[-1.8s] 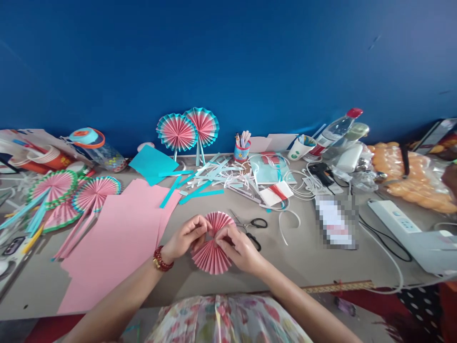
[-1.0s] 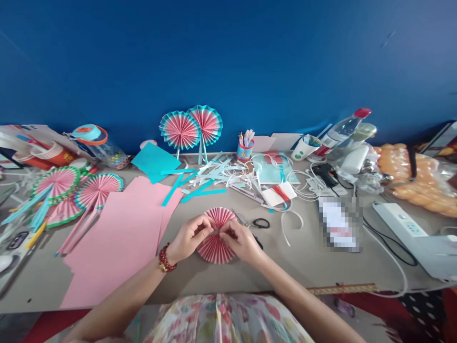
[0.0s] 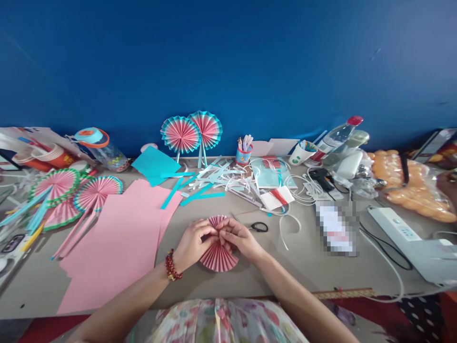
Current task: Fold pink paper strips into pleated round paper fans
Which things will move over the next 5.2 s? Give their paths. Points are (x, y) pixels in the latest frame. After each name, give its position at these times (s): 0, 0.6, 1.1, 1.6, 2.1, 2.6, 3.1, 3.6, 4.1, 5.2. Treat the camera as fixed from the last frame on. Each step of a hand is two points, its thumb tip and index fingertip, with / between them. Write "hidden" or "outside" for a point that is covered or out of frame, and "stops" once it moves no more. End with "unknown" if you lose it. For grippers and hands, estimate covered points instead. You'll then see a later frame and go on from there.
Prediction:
pink pleated paper fan with teal edge: (218, 244) (220, 238) (219, 241) (219, 242) (220, 238) (220, 241) (220, 240) (222, 243) (222, 238) (218, 234)
left hand: (216, 235)/(218, 239) (214, 236)/(214, 239) (215, 230)/(216, 234) (215, 231)/(220, 232) (217, 225)/(217, 231) (214, 230)/(218, 224) (214, 229)/(219, 231) (218, 231)/(217, 231) (216, 229)/(220, 229) (210, 229)/(210, 233)
right hand: (222, 231)/(220, 229) (225, 229)/(223, 227) (229, 231)/(221, 229) (221, 229)/(218, 226) (222, 232)/(221, 231) (224, 230)/(224, 231) (224, 230)/(225, 233) (224, 229)/(226, 234) (224, 229)/(225, 234) (228, 228)/(232, 231)

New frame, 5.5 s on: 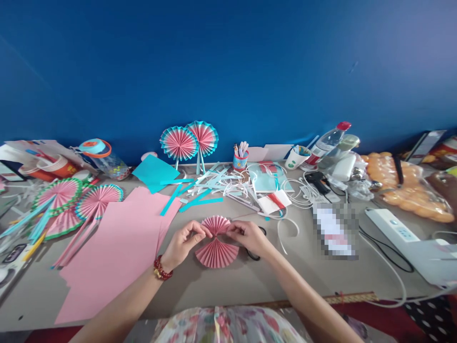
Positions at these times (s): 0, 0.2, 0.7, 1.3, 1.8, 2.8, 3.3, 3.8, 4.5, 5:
pink pleated paper fan with teal edge: (216, 241) (215, 239) (211, 236) (218, 235) (209, 232) (212, 229) stops
black-handled scissors: (255, 242) (255, 242) (255, 242) (255, 242) (255, 242) (249, 242) (230, 238) (229, 235) (232, 232) (228, 230)
left hand: (203, 233)/(202, 237) (201, 232)/(200, 237) (197, 228)/(196, 233) (218, 223)/(216, 225) (212, 222)/(211, 223) (214, 216)/(215, 218) stops
right hand: (229, 233)/(229, 236) (230, 230)/(231, 234) (231, 229)/(231, 233) (228, 216)/(217, 214) (258, 245)/(260, 240) (253, 251)/(253, 241) (233, 242)/(235, 229) (231, 238)/(234, 229) (236, 237)/(238, 231) (232, 236)/(234, 228)

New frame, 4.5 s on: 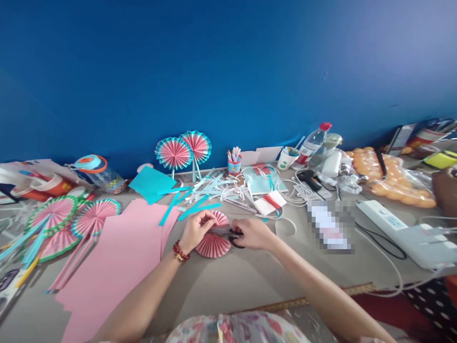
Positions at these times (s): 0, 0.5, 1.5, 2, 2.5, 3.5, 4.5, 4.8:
pink pleated paper fan with teal edge: (214, 236) (214, 236) (213, 235) (214, 235) (213, 234) (213, 234) (203, 238) (209, 244)
black-handled scissors: (231, 235) (227, 234) (226, 236) (226, 236) (227, 235) (263, 239) (255, 241) (266, 243)
left hand: (214, 220)/(215, 222) (214, 220)/(216, 222) (213, 219)/(215, 222) (214, 219)/(215, 222) (209, 214)/(211, 217) (237, 182)/(241, 181) (204, 233)/(209, 233) (209, 239)/(215, 239)
right hand: (236, 241)/(237, 234) (232, 240)/(234, 232) (229, 242)/(232, 232) (230, 243)/(232, 233) (234, 241)/(234, 232) (264, 246)/(273, 246) (244, 235)/(243, 236) (223, 246)/(215, 231)

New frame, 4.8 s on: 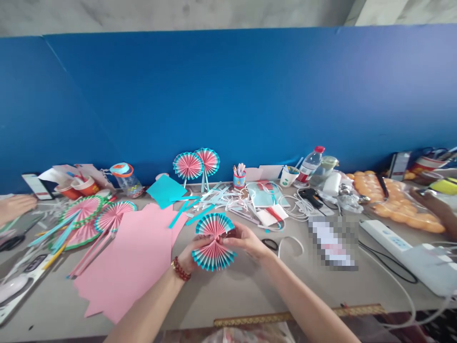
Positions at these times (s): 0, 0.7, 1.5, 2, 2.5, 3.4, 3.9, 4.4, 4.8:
pink pleated paper fan with teal edge: (214, 241) (230, 246) (220, 253) (216, 246) (217, 248) (218, 247) (219, 249) (216, 245) (215, 244)
thin roll of double-sided tape: hidden hidden hidden hidden hidden hidden (281, 205) (274, 187) (246, 220)
left hand: (214, 238)/(219, 239) (217, 239)/(223, 239) (220, 243)/(223, 245) (216, 240)/(213, 243) (216, 242)/(214, 248) (217, 241)/(214, 246) (215, 244)/(216, 247) (209, 242)/(212, 245) (211, 241)/(212, 242)
right hand: (226, 241)/(219, 230) (232, 229)/(237, 234) (225, 242)/(231, 244) (237, 236)/(233, 231) (276, 230)/(270, 228) (274, 225)/(273, 227) (278, 205)/(280, 207) (284, 190)/(284, 191) (256, 227)/(255, 227)

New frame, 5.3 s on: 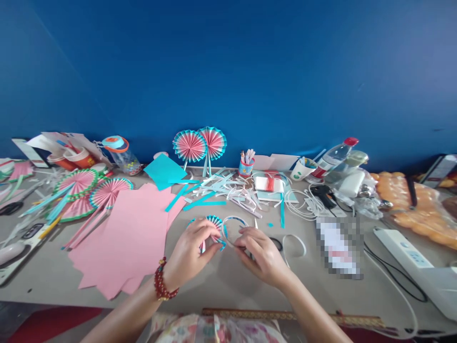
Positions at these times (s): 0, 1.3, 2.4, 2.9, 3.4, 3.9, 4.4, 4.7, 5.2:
pink pleated paper fan with teal edge: (209, 235) (213, 236) (212, 253) (212, 257) stops
thin roll of double-sided tape: (235, 232) (250, 239) (243, 253) (247, 252) (248, 250) (248, 256) (255, 264) (258, 269) (260, 271)
left hand: (220, 242)/(222, 239) (208, 233)/(209, 236) (219, 249)/(220, 252) (221, 254)/(222, 256) (227, 254)/(222, 256) (226, 254)/(219, 259) stops
right hand: (240, 248)/(237, 249) (258, 242)/(253, 243) (245, 254)/(247, 258) (242, 250)/(242, 252) (242, 249)/(242, 251) (241, 249)/(239, 251) (244, 246)/(236, 246) (245, 247)/(236, 247) (246, 250)/(236, 243)

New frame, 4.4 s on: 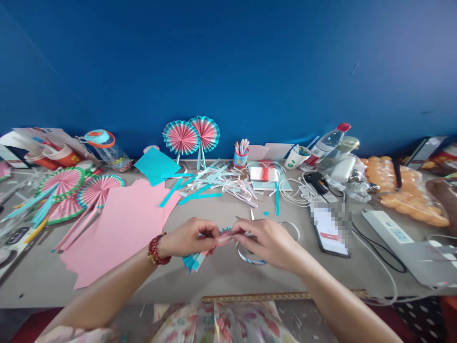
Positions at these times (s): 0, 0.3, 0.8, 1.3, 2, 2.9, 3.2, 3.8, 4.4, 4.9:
pink pleated paper fan with teal edge: (208, 248) (208, 249) (208, 249) (207, 253) (205, 253) (208, 243) (210, 242) (212, 233) (215, 231) (210, 238)
thin roll of double-sided tape: (252, 252) (255, 256) (257, 259) (254, 258) (246, 239) (246, 234) (245, 230) (241, 215) (241, 207) (239, 207)
left hand: (219, 243)/(215, 248) (223, 244)/(215, 250) (220, 246)/(213, 251) (219, 249)/(214, 254) (214, 251)/(211, 254) (224, 232)/(219, 235) (227, 230)/(220, 233) (229, 217)/(224, 221) (229, 212)/(225, 218) (229, 211)/(224, 219)
right hand: (240, 236)/(233, 237) (241, 236)/(233, 237) (242, 239)/(233, 234) (240, 238)/(235, 234) (234, 239)/(240, 235) (240, 233)/(244, 236) (242, 230)/(245, 231) (239, 216)/(239, 218) (237, 211)/(238, 217) (235, 211)/(237, 219)

